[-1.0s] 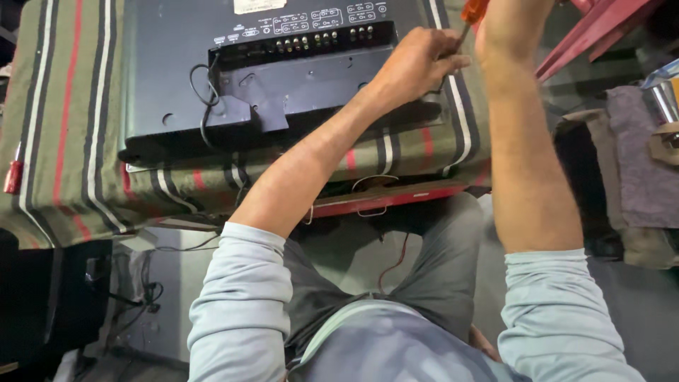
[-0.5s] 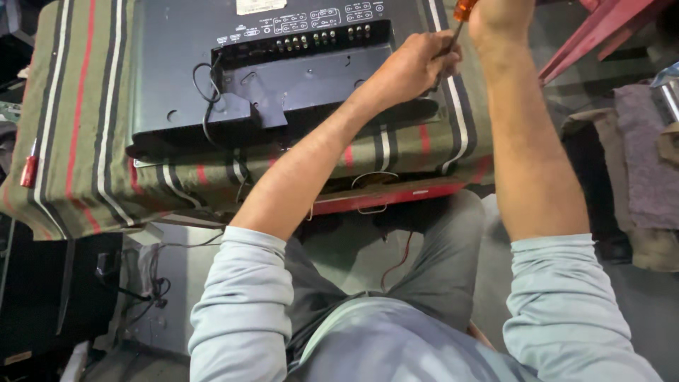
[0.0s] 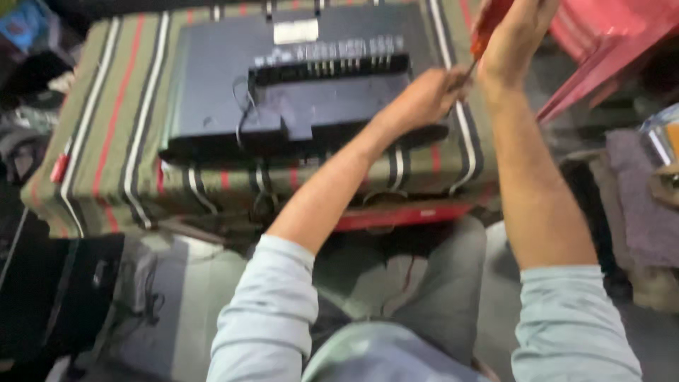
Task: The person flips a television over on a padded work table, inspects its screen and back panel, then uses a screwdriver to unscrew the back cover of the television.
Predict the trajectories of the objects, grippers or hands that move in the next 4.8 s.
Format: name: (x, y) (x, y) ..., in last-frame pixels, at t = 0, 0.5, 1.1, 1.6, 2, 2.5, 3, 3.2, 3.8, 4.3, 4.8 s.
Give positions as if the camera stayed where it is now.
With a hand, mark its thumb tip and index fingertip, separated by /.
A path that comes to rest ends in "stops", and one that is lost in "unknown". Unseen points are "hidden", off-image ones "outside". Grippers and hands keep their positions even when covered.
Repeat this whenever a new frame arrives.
orange-handled screwdriver: (478, 48) (474, 52) (477, 56) (490, 50) (489, 56) (491, 56) (493, 60) (491, 60) stops
left hand: (470, 90)/(469, 84) (468, 94)/(457, 91) (468, 99)/(464, 94) (463, 101)/(460, 98) (461, 104)/(462, 98) (459, 107)/(456, 103) (462, 105)/(459, 101) stops
right hand: outside outside/(493, 6) (488, 6)/(480, 32) (474, 58)/(471, 57) (473, 62)/(469, 63) (476, 62)/(476, 59) (475, 60)/(474, 63) (473, 60)/(470, 64) (472, 63)/(477, 65) (476, 60)/(468, 65) (472, 62)/(470, 65)

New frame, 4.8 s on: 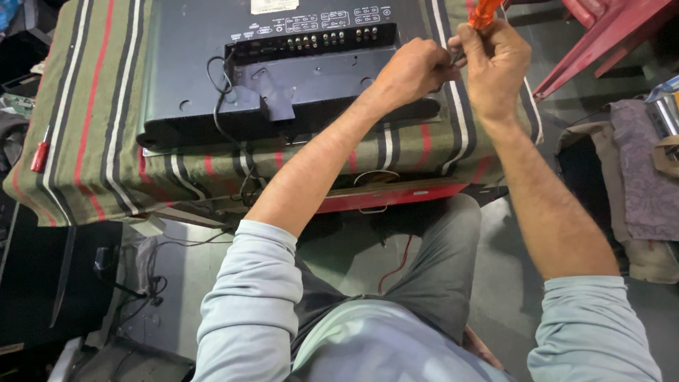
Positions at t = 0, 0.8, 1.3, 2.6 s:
orange-handled screwdriver: (478, 23) (473, 19) (476, 21) outside
left hand: (455, 74)/(450, 71) (454, 74)/(450, 70) (456, 72)/(450, 68) outside
right hand: (462, 27)/(460, 30) (465, 29)/(463, 30) (460, 31)/(461, 30) outside

